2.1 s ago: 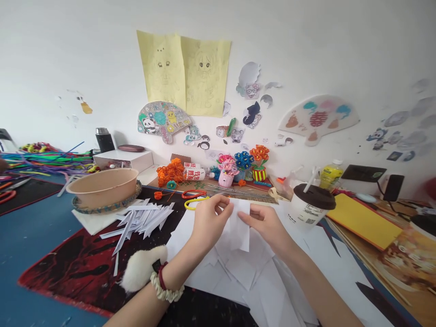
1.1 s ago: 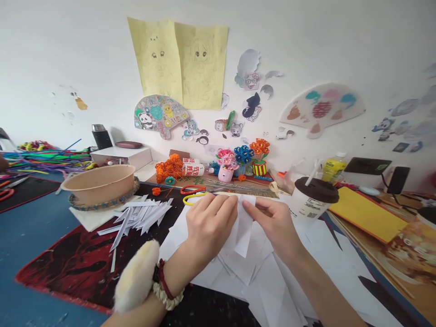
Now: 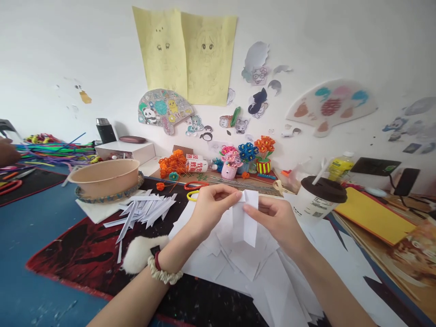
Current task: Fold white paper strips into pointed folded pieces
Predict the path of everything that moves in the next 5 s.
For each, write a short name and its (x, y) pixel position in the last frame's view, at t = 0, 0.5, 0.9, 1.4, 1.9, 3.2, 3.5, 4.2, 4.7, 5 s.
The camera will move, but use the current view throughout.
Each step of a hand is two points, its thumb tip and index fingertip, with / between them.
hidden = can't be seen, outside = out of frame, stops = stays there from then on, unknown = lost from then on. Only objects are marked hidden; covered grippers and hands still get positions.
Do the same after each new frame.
white folded paper strip: (245, 218) (247, 221) (248, 222) (254, 224) (253, 225) (254, 224) (255, 226) (255, 222) (256, 229) (247, 193)
left hand: (245, 195)/(243, 199) (245, 196)/(243, 201) (246, 197)/(243, 202) (248, 199)/(247, 203) (247, 197)/(244, 203) (247, 198)/(247, 203) (246, 198)/(245, 203) (244, 198)/(240, 209) (244, 197)/(242, 207) (229, 182)/(227, 189)
right hand: (244, 205)/(238, 198) (243, 207)/(238, 200) (243, 208)/(237, 201) (246, 207)/(241, 207) (244, 209)/(245, 215) (245, 208)/(241, 206) (244, 208)/(247, 215) (247, 206)/(243, 200) (243, 212)/(240, 211) (265, 187)/(251, 189)

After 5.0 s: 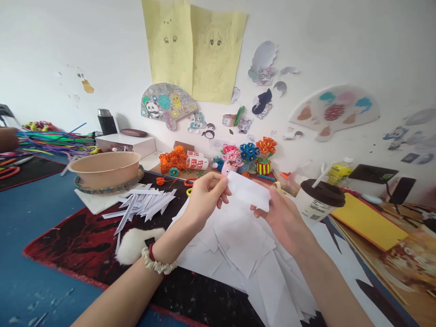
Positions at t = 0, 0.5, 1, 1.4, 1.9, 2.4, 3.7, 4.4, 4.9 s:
white folded paper strip: (248, 192) (263, 186) (260, 185) (261, 186) (256, 186) (249, 184) (256, 186) (260, 186) (259, 187)
left hand: (230, 180)/(229, 187) (251, 199)/(245, 202) (233, 197)/(251, 190) (238, 200)/(252, 209) (249, 201)/(245, 177) (247, 196)/(239, 211) (245, 192)/(240, 210) (241, 194)/(238, 212) (242, 195)/(238, 214)
right hand: (267, 187)/(252, 188) (251, 195)/(249, 208) (256, 194)/(259, 212) (259, 196)/(261, 215) (256, 198)/(256, 216) (248, 206)/(245, 210) (247, 205)/(246, 216) stops

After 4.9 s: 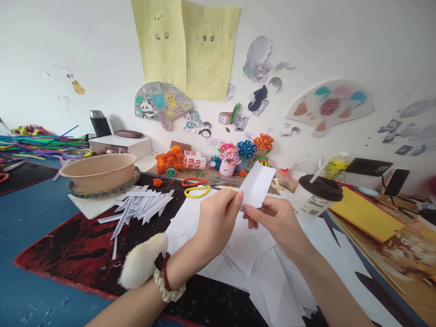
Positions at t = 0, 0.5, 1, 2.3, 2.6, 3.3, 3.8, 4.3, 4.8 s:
white folded paper strip: (258, 184) (260, 181) (262, 185) (262, 185) (254, 190) (234, 201) (238, 204) (238, 201) (245, 197)
left hand: (240, 194)/(237, 213) (242, 192)/(241, 205) (248, 198)/(246, 208) (243, 195)/(238, 211) (236, 193)/(232, 209) (232, 185)/(231, 193) (233, 187)/(228, 191) (229, 188)/(234, 187) (236, 194)/(244, 182)
right hand: (243, 205)/(245, 214) (248, 203)/(249, 211) (250, 201)/(250, 210) (249, 201)/(250, 209) (241, 203)/(241, 209) (233, 186)/(228, 195) (238, 190)/(229, 189) (238, 191)/(230, 184) (243, 186)/(237, 180)

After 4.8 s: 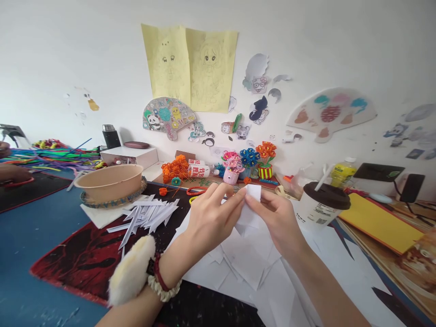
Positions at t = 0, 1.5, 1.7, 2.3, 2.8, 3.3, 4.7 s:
white folded paper strip: (249, 205) (244, 212) (243, 213) (244, 212) (245, 211) (247, 210) (253, 186)
left hand: (240, 203)/(247, 191) (238, 195)/(239, 202) (237, 194)/(236, 202) (237, 195)/(234, 206) (235, 194)/(226, 209) (234, 197)/(226, 211) (247, 201)/(241, 202)
right hand: (246, 195)/(241, 189) (237, 207)/(233, 200) (236, 208)/(230, 200) (237, 205)/(232, 203) (238, 204)/(233, 199) (241, 201)/(238, 200) (247, 196)/(247, 205)

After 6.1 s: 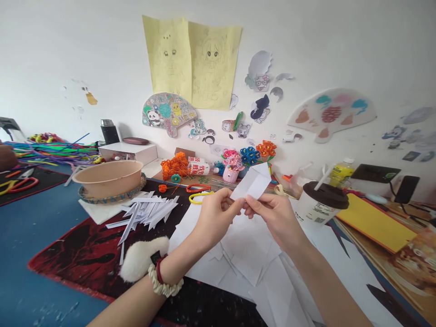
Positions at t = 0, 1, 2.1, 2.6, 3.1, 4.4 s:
left hand: (247, 200)/(238, 209) (245, 198)/(238, 207) (244, 200)/(240, 188) (243, 195)/(239, 204) (246, 198)/(236, 205) (244, 196)/(238, 210)
right hand: (247, 197)/(242, 205) (250, 194)/(243, 201) (253, 194)/(252, 211) (246, 199)/(242, 204) (243, 201)/(243, 209) (244, 202)/(245, 209)

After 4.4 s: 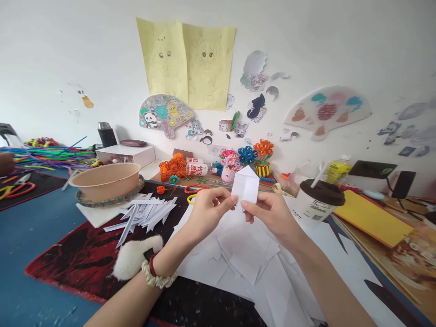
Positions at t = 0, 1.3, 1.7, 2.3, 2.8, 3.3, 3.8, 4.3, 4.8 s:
white folded paper strip: (245, 186) (258, 180) (256, 182) (256, 198) (242, 221) (241, 238) (241, 242) stops
left hand: (240, 196)/(235, 210) (247, 200)/(244, 208) (245, 202)/(240, 210) (237, 198)/(233, 206) (234, 216)/(229, 220) (226, 230)/(230, 230) (228, 234)/(235, 235) (228, 234)/(237, 235) (227, 235)/(240, 238)
right hand: (240, 201)/(242, 209) (249, 194)/(251, 203) (247, 195)/(248, 204) (262, 182)/(259, 180) (246, 211)/(246, 210) (248, 234)/(245, 232) (252, 235)/(252, 240) (256, 233)/(247, 236) (258, 233)/(244, 239)

